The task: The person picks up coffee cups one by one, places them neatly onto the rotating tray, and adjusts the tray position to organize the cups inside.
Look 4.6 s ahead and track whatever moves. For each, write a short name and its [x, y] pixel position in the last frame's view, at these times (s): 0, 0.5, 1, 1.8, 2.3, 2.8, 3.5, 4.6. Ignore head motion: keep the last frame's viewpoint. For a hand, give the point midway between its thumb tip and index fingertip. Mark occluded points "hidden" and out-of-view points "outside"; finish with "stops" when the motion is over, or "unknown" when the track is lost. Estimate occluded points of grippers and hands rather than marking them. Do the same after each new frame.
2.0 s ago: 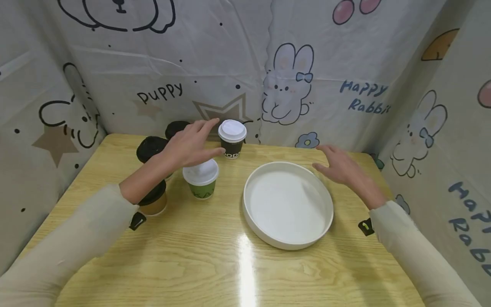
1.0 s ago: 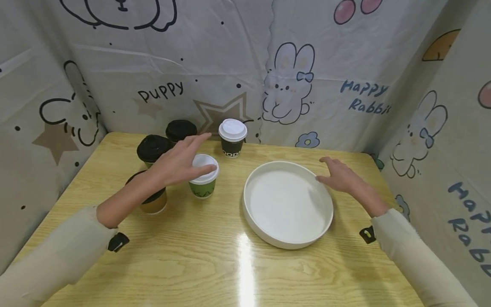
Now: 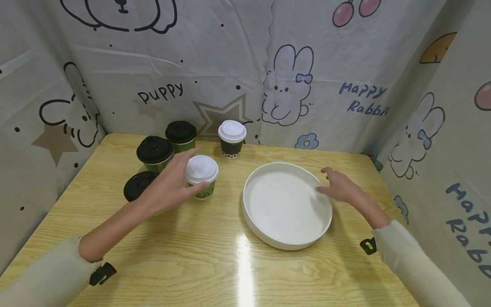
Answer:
left hand: [200, 165] [193, 168] [192, 171] [193, 173] [189, 174] [190, 175] [192, 175] [195, 173]
right hand: [312, 178] [307, 181] [303, 195] [303, 209] [300, 216] [300, 222] [300, 230] [299, 230]

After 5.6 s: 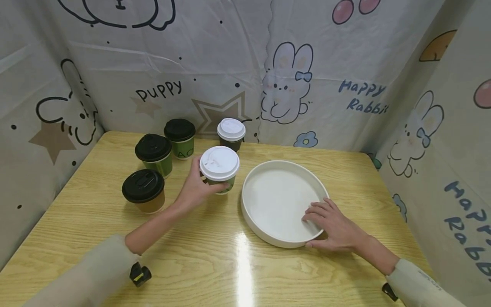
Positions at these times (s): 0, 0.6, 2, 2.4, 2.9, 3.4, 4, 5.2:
green paper cup with white lid: [219, 171] [247, 180] [273, 202] [275, 206] [277, 211] [281, 214] stops
left hand: [214, 169] [240, 177] [266, 200] [268, 204] [270, 209] stops

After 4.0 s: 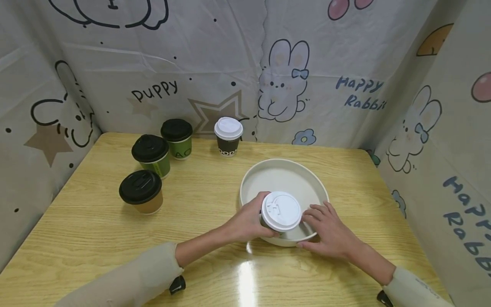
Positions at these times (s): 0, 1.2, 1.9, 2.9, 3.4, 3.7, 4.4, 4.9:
left hand: [271, 212] [269, 210] [263, 205] [261, 204] [278, 213] [284, 221] unknown

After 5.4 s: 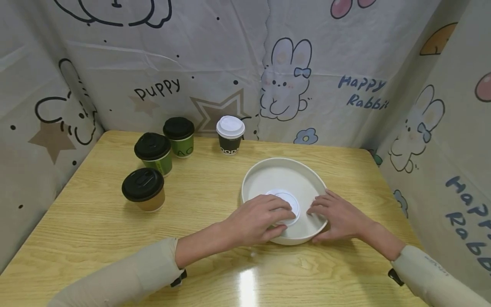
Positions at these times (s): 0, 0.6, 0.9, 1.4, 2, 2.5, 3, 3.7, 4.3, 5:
green paper cup with white lid: [279, 211] [276, 210] [273, 208] [268, 204] [263, 195] [261, 192] [261, 192] [261, 192] [260, 192] [259, 189]
left hand: [283, 221] [279, 216] [275, 214] [271, 210] [262, 202] [259, 200] [259, 200] [259, 199] [258, 198] [257, 194]
right hand: [302, 224] [301, 226] [298, 229] [293, 232] [285, 234] [283, 235] [285, 233] [297, 230] stops

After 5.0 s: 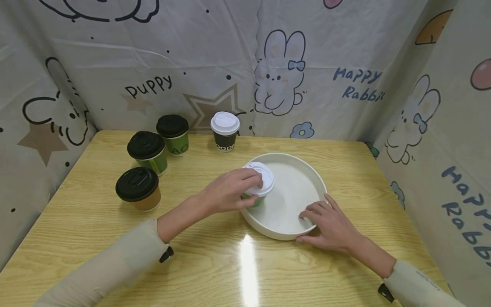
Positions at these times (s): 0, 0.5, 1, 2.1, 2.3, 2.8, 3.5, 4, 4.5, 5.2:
brown paper cup with black lid: [139, 189] [139, 189] [139, 189] [139, 189] [139, 189] [139, 189] [140, 188] [140, 188] [141, 188] [165, 186]
left hand: [253, 191] [252, 188] [204, 177] [123, 173] [120, 177] [124, 182] [134, 183] [136, 185] [140, 185] [165, 184]

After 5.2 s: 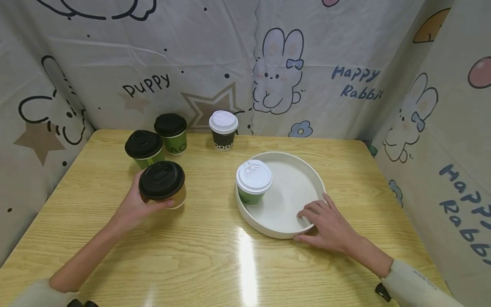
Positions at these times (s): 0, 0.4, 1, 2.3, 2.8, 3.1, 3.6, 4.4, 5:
brown paper cup with black lid: [163, 185] [186, 191] [218, 202] [271, 208] [279, 210] [283, 207] [285, 207] [283, 210] [280, 208]
left hand: [163, 183] [183, 188] [214, 199] [263, 206] [270, 207] [275, 205] [278, 204] [277, 208] [274, 208]

